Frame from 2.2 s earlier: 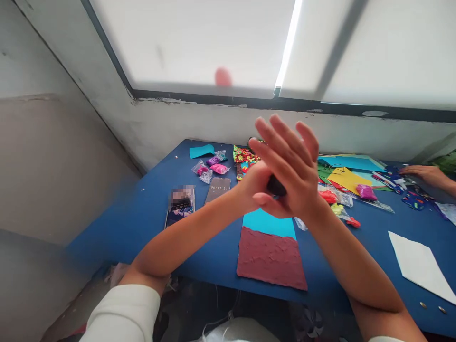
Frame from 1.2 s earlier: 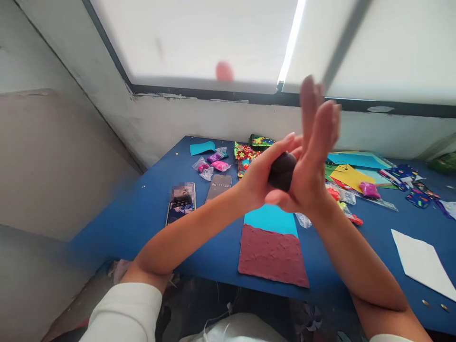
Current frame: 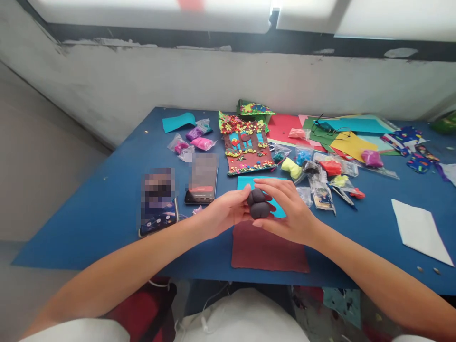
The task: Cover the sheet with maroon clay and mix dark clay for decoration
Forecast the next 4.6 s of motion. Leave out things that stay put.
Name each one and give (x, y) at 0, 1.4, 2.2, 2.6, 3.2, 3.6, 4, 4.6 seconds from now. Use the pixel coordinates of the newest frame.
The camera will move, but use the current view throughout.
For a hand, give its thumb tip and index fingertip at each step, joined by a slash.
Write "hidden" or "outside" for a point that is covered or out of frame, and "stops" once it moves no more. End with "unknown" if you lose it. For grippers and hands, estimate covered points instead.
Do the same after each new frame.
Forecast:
dark clay lump: (259, 204) (292, 199) (270, 203) (266, 198) (267, 193) (267, 201) (267, 212) (265, 195)
left hand: (258, 182)/(268, 201) (271, 199)/(265, 214) (278, 210)/(273, 202) (274, 208)/(268, 192) (270, 202)/(256, 171) (261, 208)/(261, 186) (261, 207)/(268, 206) (254, 189)/(256, 189)
right hand: (251, 226)/(252, 188) (286, 193)/(260, 188) (278, 183)/(261, 185) (271, 202)/(268, 180) (261, 209)/(263, 174) (264, 213)/(262, 196) (262, 216)/(262, 202) (283, 189)/(280, 194)

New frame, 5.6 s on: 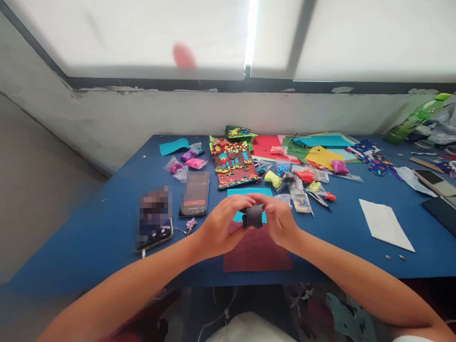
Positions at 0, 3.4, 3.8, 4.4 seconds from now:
dark clay lump: (253, 217) (270, 276) (260, 286) hidden
left hand: (252, 225)/(258, 210) (275, 291)/(282, 257) (262, 285)/(256, 302) (259, 290)/(249, 319)
right hand: (268, 204)/(246, 213) (309, 276)/(310, 207) (255, 317)/(264, 286) (243, 294)/(241, 266)

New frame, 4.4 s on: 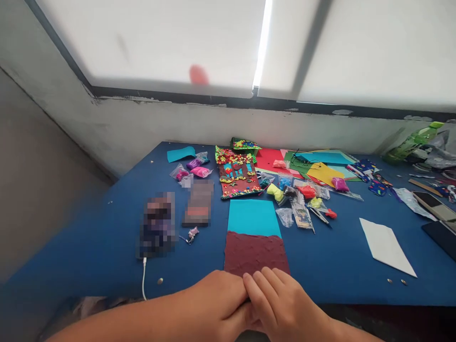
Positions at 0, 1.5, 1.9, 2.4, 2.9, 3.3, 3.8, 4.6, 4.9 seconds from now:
dark clay lump: hidden (261, 302) (290, 275) (256, 309) (177, 254) (247, 323) (315, 244) (310, 222) (308, 216)
left hand: (261, 307)/(250, 337) (274, 309)/(265, 311) (237, 263)/(212, 284) (263, 312)/(250, 327) (180, 252)/(189, 264) (262, 331)/outside unknown
right hand: (245, 310)/(243, 280) (266, 305)/(276, 301) (290, 279)/(298, 290) (247, 318)/(268, 309) (323, 261)/(314, 249) (242, 340)/(241, 294) (320, 250)/(306, 240) (284, 228)/(277, 219) (257, 238)/(251, 236)

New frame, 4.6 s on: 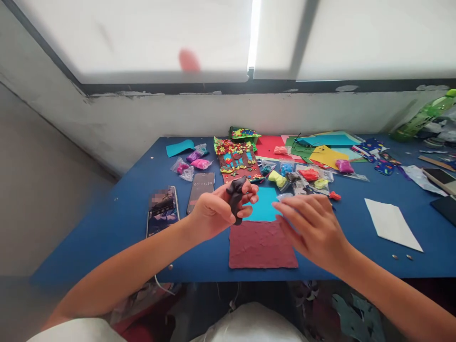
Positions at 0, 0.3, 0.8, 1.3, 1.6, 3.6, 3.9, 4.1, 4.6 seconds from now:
dark clay strip: (236, 198) (243, 200) hidden hidden hidden (240, 179) (237, 177) (235, 164) (235, 180)
left hand: (231, 221)/(238, 195) (236, 226)/(249, 196) (252, 177)/(263, 164) (230, 160)/(244, 139) (230, 162)/(249, 141) (228, 152)/(242, 138) (229, 153)/(246, 144) (230, 147)/(251, 146) (217, 139)/(209, 159)
right hand: (286, 211)/(278, 202) (258, 220)/(252, 219) (241, 188)/(234, 147) (227, 160)/(209, 113) (217, 173)/(205, 115) (240, 142)/(240, 135) (239, 141)/(243, 123) (236, 139)/(234, 108) (225, 182)/(231, 191)

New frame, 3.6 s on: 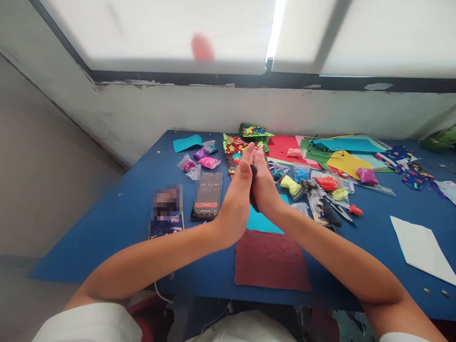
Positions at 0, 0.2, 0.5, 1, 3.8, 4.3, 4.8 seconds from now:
dark clay strip: (254, 188) (250, 186) (250, 173) (249, 191) (259, 168) (257, 179) (272, 179)
left hand: (243, 158)/(260, 142) (243, 158)/(263, 148) (245, 152)/(270, 152) (231, 141)/(221, 166) (246, 156)/(258, 133) (251, 171)/(260, 157) (268, 182)/(284, 173)
right hand: (258, 147)/(255, 136) (258, 145)/(261, 123) (255, 145)/(256, 106) (236, 192)/(242, 202) (267, 139)/(253, 137) (268, 158)/(262, 150) (281, 157)/(279, 142)

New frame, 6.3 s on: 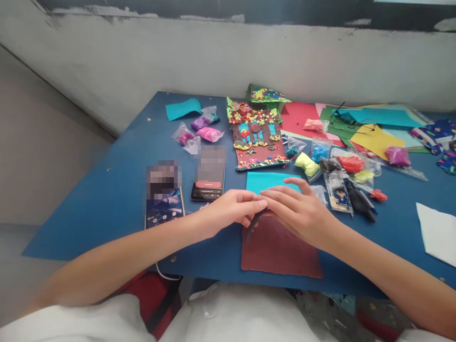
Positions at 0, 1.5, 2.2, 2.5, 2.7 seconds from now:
dark clay strip: (253, 224) (254, 201) (250, 185) stops
left hand: (270, 206)/(265, 214) (263, 187)/(254, 185) (251, 192)/(253, 182) (248, 189)/(254, 181) (247, 188)/(255, 181)
right hand: (270, 207)/(260, 204) (256, 205)/(259, 217) (246, 201)/(256, 215) stops

